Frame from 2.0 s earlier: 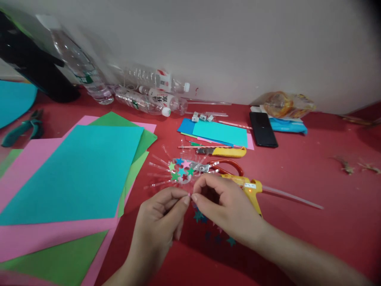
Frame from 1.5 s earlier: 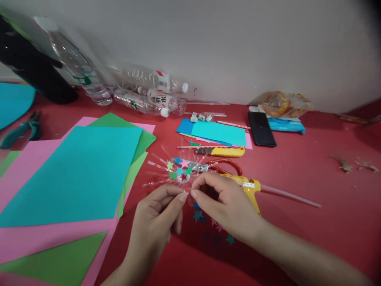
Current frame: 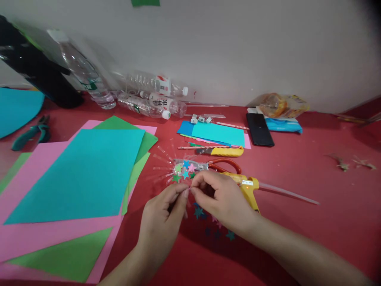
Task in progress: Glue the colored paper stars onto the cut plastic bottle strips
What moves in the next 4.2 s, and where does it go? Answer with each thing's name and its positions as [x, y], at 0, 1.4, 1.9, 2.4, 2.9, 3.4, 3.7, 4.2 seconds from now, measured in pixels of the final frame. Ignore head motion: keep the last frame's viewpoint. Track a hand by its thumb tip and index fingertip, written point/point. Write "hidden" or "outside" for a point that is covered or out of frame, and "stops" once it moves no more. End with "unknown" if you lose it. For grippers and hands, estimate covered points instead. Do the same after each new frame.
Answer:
clear plastic bottle top cut into strips with paper stars: [185, 173] [185, 173] [185, 173] [177, 169] [175, 175] [177, 176] [177, 175] [180, 176]
left hand: [186, 191]/[192, 188] [156, 174]/[152, 165] [145, 171]/[140, 154] [170, 178]/[167, 168] [151, 167]/[144, 156] [146, 162]/[145, 156] [151, 159]/[164, 164] [177, 191]/[170, 161]
right hand: [194, 189]/[196, 195] [203, 161]/[208, 168] [193, 167]/[184, 154] [190, 173]/[185, 158] [192, 183]/[186, 165] [195, 177]/[192, 159] [190, 183]/[184, 162] [204, 178]/[198, 171]

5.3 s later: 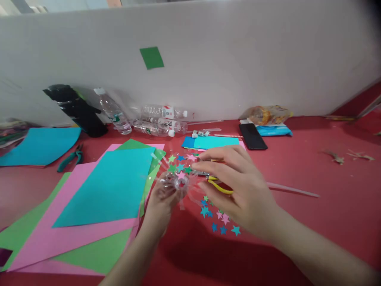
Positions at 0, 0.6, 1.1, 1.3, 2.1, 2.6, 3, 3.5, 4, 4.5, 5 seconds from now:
left hand: [189, 188]/[177, 179] [188, 186]/[176, 175] [189, 187]/[181, 176] [190, 187]/[181, 175] [190, 187]/[181, 175] [190, 188]/[183, 176] stops
right hand: [205, 178]/[193, 171] [205, 181]/[193, 174] [200, 181]/[192, 176] [199, 183]/[193, 178] [199, 184]/[195, 180] [201, 182]/[193, 172] [200, 182]/[191, 169] [200, 182]/[192, 169] [197, 185]/[193, 182] [197, 189]/[192, 184] [197, 191]/[188, 179]

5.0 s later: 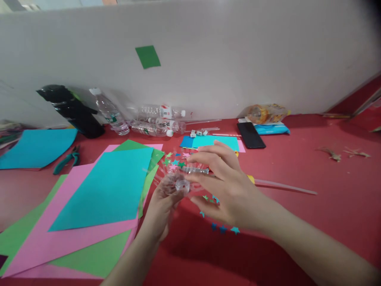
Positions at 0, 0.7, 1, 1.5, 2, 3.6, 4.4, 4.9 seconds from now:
left hand: [188, 187]/[183, 175] [188, 187]/[181, 174] [189, 187]/[182, 175] [188, 188]/[182, 176] [189, 188]/[183, 176] [183, 187]/[170, 180] unknown
right hand: [195, 192]/[186, 180] [194, 191]/[186, 179] [194, 188]/[188, 179] [196, 185]/[191, 184] [198, 182]/[197, 184] [201, 186]/[202, 187] [197, 183]/[199, 188] [195, 184]/[190, 184]

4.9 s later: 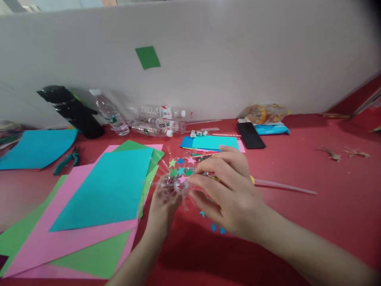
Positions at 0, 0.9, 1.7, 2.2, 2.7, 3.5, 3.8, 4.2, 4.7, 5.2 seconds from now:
clear plastic bottle top cut into strips with paper stars: [180, 179] [180, 177] [187, 182] [187, 182] [187, 181] [187, 181] [187, 181] [186, 180] stops
left hand: [188, 192]/[176, 180] [186, 187]/[180, 175] [192, 195]/[191, 181] [191, 193]/[190, 182] [191, 194]/[191, 182] [192, 193]/[189, 179] [193, 194]/[188, 180] [192, 192]/[187, 179] [192, 195]/[185, 183] [186, 193]/[182, 179]
right hand: [195, 185]/[190, 184] [210, 169]/[200, 170] [204, 177]/[197, 174] [198, 189]/[192, 176] [198, 185]/[194, 183] [199, 185]/[201, 195] [201, 183]/[198, 195] [201, 185]/[203, 188] [204, 186]/[198, 181] [212, 174]/[210, 181]

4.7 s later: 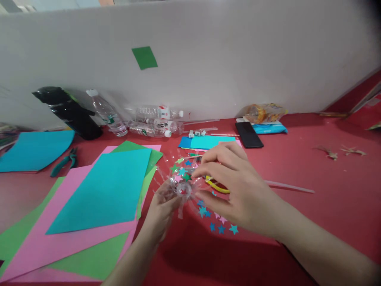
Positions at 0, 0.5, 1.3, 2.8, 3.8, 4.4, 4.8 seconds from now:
clear plastic bottle top cut into strips with paper stars: [183, 182] [181, 181] [181, 182] [182, 184] [180, 182] [176, 181] [175, 181]
left hand: [190, 196]/[183, 183] [183, 193]/[180, 179] [182, 196]/[183, 181] [183, 195]/[185, 181] [182, 195]/[179, 180] [179, 192]/[178, 177] [178, 191]/[176, 176]
right hand: [201, 187]/[195, 181] [209, 175]/[207, 181] [204, 179]/[200, 186] [194, 182]/[195, 184] [199, 182]/[194, 188] [195, 186]/[193, 191] [199, 181]/[192, 184]

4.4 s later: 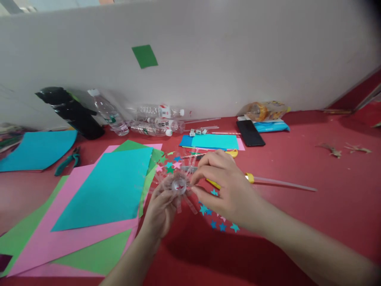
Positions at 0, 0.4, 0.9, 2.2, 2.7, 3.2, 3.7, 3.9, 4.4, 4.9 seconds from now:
left hand: [180, 190]/[179, 175] [179, 189]/[177, 174] [183, 190]/[176, 180] [165, 199]/[167, 168] [166, 193]/[164, 163] [151, 167]/[148, 162] [203, 211]/[205, 216] [211, 223]/[213, 230] [202, 211]/[204, 212] [197, 213]/[201, 212]
right hand: [196, 184]/[194, 189] [200, 179]/[192, 182] [207, 178]/[196, 178] [198, 182]/[187, 164] [204, 178]/[192, 164] [215, 167]/[211, 160] [213, 201]/[216, 202] [210, 202]/[213, 203] [217, 190]/[220, 196] [211, 211]/[214, 213]

